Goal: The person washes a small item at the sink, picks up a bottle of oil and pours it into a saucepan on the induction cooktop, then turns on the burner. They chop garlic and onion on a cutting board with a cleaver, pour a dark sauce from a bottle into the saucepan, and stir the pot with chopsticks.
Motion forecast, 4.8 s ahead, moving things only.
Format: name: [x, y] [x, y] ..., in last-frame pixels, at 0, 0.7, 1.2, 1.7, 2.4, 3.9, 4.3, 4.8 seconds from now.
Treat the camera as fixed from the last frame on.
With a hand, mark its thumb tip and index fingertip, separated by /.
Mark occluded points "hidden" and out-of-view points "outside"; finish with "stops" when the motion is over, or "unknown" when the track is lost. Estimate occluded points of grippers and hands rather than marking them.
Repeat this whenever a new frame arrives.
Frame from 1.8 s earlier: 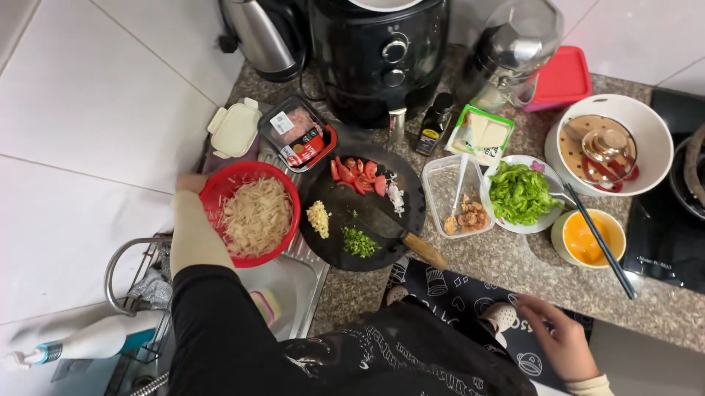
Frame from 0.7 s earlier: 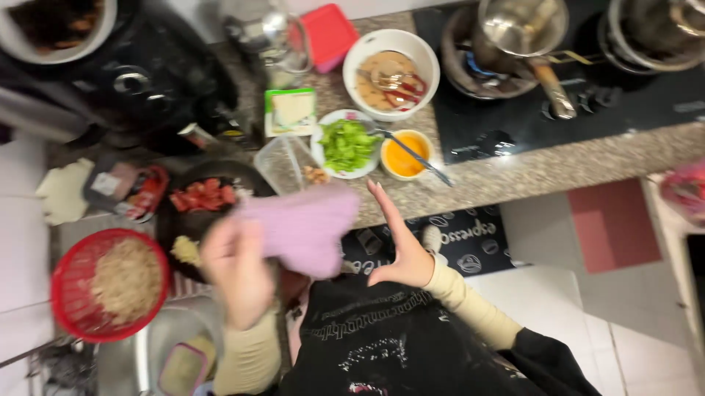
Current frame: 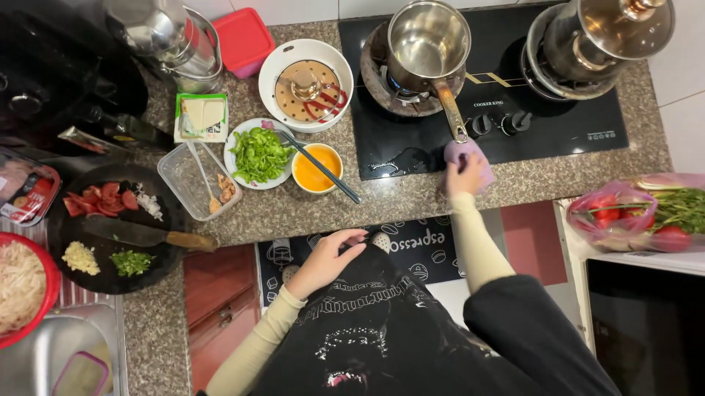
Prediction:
purple cloth: [468, 161] [391, 185] [412, 199] [290, 225] [409, 169] [414, 168] stops
black stove knob: [480, 125] [480, 125] [480, 125] [480, 125] [480, 125] [489, 116] stops
left hand: [362, 248]/[365, 232] [339, 265]/[343, 252] [303, 285]/[308, 271] [284, 290]/[290, 275] [334, 252]/[336, 239] [390, 227]/[387, 214] stops
right hand: [452, 159]/[468, 151] [389, 201]/[383, 178] [392, 204]/[416, 189] [294, 236]/[295, 217] [387, 192]/[401, 162] [498, 103]/[497, 101] [492, 115]/[503, 105] [499, 108]/[491, 103]

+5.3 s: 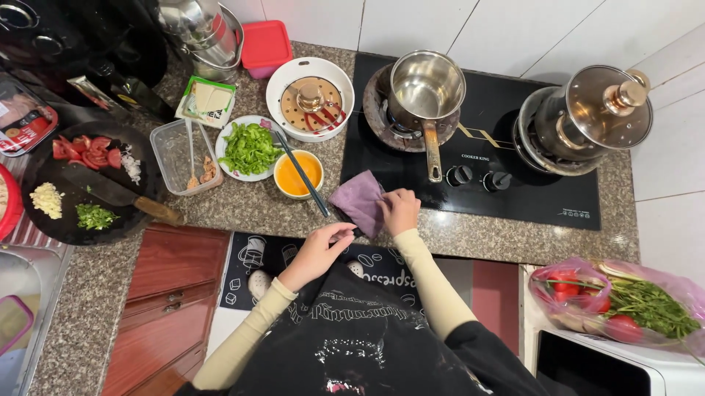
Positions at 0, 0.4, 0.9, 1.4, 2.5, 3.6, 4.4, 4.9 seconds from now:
purple cloth: [359, 201] [386, 210] [432, 159] [438, 151] [443, 158] [441, 183] [379, 190] [379, 187]
steel saucepan with wooden handle: [425, 90] [425, 90] [425, 90] [434, 78] [449, 77] [439, 75] stops
left hand: [350, 239]/[353, 228] [361, 191]/[362, 169] [416, 153]/[413, 137] [425, 144]/[429, 147] [435, 146]/[446, 148] [435, 171]/[439, 155] [381, 204]/[384, 178] [386, 204]/[386, 177]
right hand: [377, 203]/[383, 194] [404, 192]/[407, 186] [476, 143]/[487, 136] [430, 141]/[433, 150] [437, 149]/[436, 149] [525, 133]/[543, 112] outside outside

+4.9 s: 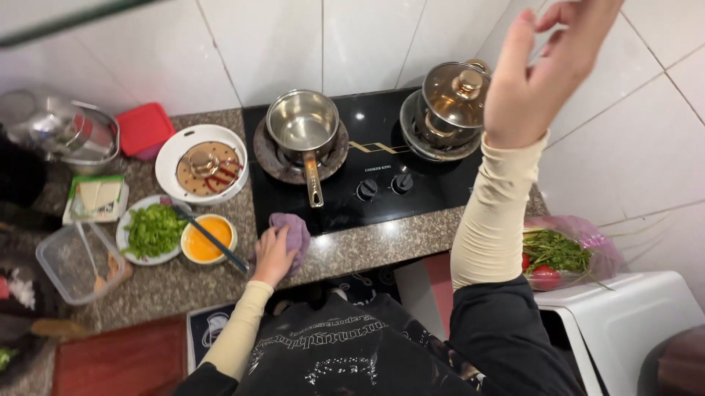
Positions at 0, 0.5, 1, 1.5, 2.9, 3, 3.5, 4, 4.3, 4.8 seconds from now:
purple cloth: [286, 239] [274, 212] stops
dark patterned pot holder: hidden hidden [308, 290] [308, 290] [282, 232] [280, 229] [282, 230] [280, 221] stops
black stove knob: [367, 189] [367, 189] [367, 189] [367, 189] [367, 189] [367, 189] [367, 189] [359, 169] [365, 171] [349, 161]
left hand: [296, 254]/[288, 228] [290, 335]/[286, 321] outside [278, 371]/[277, 366] [290, 244]/[282, 233] [290, 240]/[277, 228] [295, 242]/[286, 240] [283, 254]/[281, 241] [257, 261]/[257, 249] [174, 290]/[171, 283]
right hand: [526, 33]/outside [343, 284]/[335, 272] [331, 358]/[325, 351] [313, 309]/[314, 292] [305, 255]/[301, 233] [303, 248]/[297, 229] [317, 227]/[310, 223] [368, 172]/[361, 162] [364, 161]/[380, 166] [247, 287]/[251, 282]

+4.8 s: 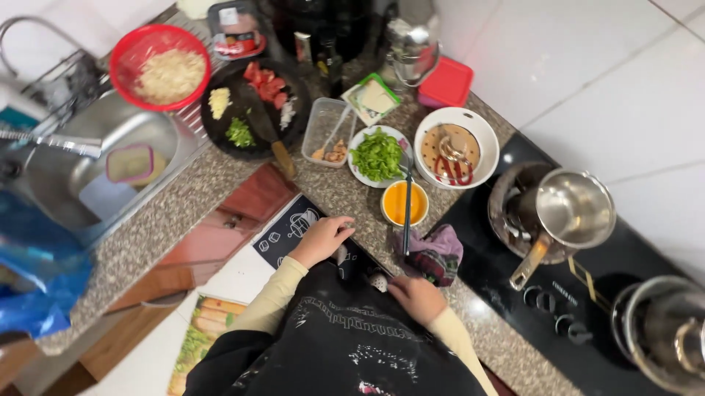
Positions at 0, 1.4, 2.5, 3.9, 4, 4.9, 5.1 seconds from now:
wooden-handled cleaver: [270, 137] [253, 114] [254, 117] [254, 132] [257, 133] [295, 102] [294, 100]
red tomato wedges: [264, 84] [264, 84] [264, 84] [264, 84] [264, 84] [269, 58] [263, 53]
left hand: [352, 231]/[352, 220] [233, 122]/[238, 92] [227, 108]/[237, 80] [190, 89]/[233, 108] [182, 81]/[220, 99] [277, 96]/[285, 73] [278, 85]/[279, 70]
right hand: [390, 288]/[391, 284] [258, 155]/[272, 134] [276, 149]/[266, 129] [262, 166]/[270, 145] [265, 165]/[274, 145] [293, 146]/[302, 122] [293, 140]/[302, 117]

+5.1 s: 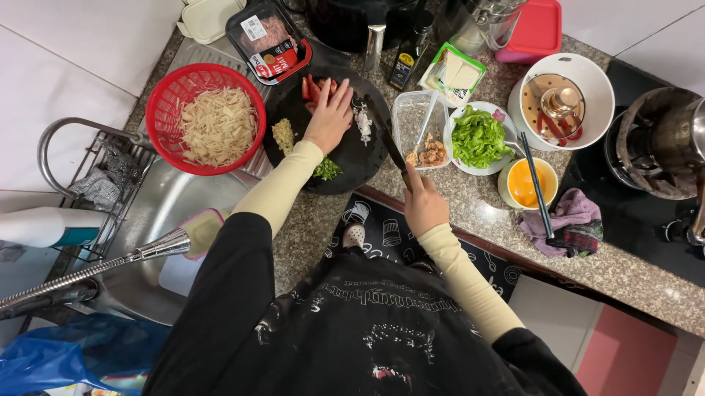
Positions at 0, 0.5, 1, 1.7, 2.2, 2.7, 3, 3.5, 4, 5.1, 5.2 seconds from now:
wooden-handled cleaver: [391, 145] [383, 135] [386, 139] [396, 155] [392, 156] [382, 165] [379, 165] [385, 170] [379, 173] [522, 158] [603, 176]
chopped white onion: [362, 122] [362, 122] [362, 122] [362, 122] [363, 126] [362, 127] [362, 127] [372, 129] [364, 135] [536, 99] [639, 110]
left hand: [349, 123]/[344, 107] [330, 114]/[328, 101] [339, 121]/[340, 118] [349, 125]/[355, 99] [357, 127]/[354, 102] [361, 136]/[357, 110] [361, 134]/[361, 121] [343, 121]/[348, 107] [350, 132]/[350, 118] [382, 90]/[382, 75] [376, 102]/[376, 89]
right hand: [405, 191]/[410, 163] [412, 180]/[403, 148] [419, 177]/[406, 152] [409, 199]/[414, 171] [398, 202]/[409, 181] [387, 199]/[395, 177] [386, 200]/[391, 178] [394, 205]/[398, 183] [390, 209]/[394, 188] [514, 216]/[527, 191] [586, 226]/[604, 205]

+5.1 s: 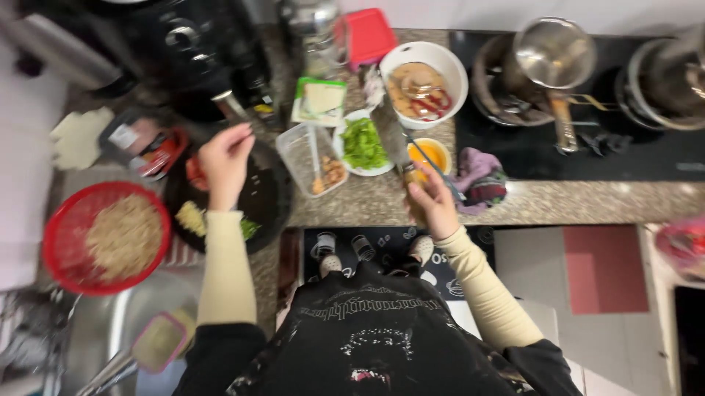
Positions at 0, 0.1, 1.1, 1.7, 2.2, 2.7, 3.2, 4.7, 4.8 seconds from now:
wooden-handled cleaver: [394, 137] [461, 121] [583, 72] [620, 95] [436, 136] [316, 190] [311, 205] [628, 88] [626, 84]
chopped white onion: [373, 88] [450, 61] hidden hidden hidden hidden hidden hidden hidden
left hand: [253, 138]/[247, 126] [255, 150]/[250, 139] [254, 176]/[248, 169] [251, 175]/[248, 170] [217, 190]/[205, 179] [265, 183]/[256, 162] [280, 182]/[259, 166] outside/[570, 1] outside/[572, 17]
right hand: [413, 188]/[415, 161] [471, 167]/[477, 142] [606, 117]/[607, 97] [678, 133]/[656, 124] [488, 190]/[483, 174] [348, 217]/[345, 196] [340, 226]/[333, 210] [631, 144]/[642, 122] [624, 140]/[642, 119]

